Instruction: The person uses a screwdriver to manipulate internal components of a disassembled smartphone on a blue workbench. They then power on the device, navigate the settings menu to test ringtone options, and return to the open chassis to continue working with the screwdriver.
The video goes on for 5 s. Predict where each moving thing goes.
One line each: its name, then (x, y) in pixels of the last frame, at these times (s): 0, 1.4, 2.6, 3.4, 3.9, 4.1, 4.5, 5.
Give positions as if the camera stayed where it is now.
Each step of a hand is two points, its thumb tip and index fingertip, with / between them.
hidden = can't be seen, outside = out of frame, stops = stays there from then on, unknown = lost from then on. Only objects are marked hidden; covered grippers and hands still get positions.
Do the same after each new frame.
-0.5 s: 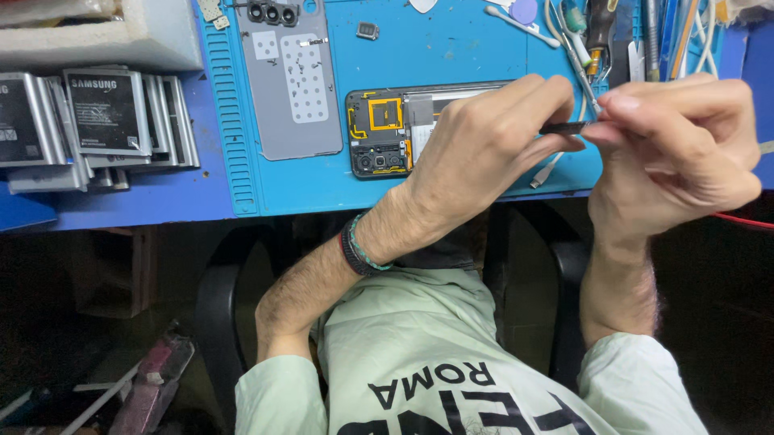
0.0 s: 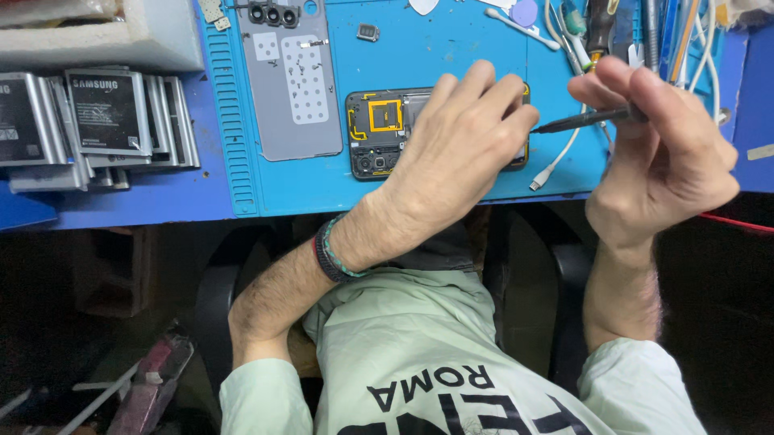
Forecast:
dark precision screwdriver: (590, 118) (640, 125) (614, 135) (624, 152) (603, 158) (575, 163) (590, 159) (582, 152)
left hand: (508, 128)/(510, 135) (513, 115)/(516, 141) (481, 149)/(468, 138) (464, 130)/(478, 137) (556, 183)/(587, 145) (567, 179)/(551, 168) (553, 183)/(582, 153) (513, 163)/(512, 150)
right hand: (631, 119)/(641, 85) (714, 121)/(708, 99) (650, 134)/(700, 125) (630, 152)/(672, 151) (580, 166)/(621, 147) (609, 157)/(613, 151) (627, 152)/(625, 147) (616, 167)/(630, 137)

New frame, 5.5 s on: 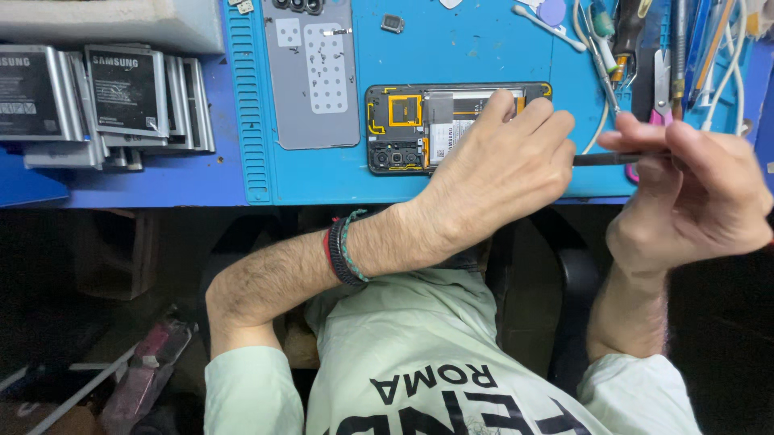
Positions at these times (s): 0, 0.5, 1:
right hand: (661, 155)/(674, 138) (639, 158)/(674, 152) (656, 173)/(673, 141)

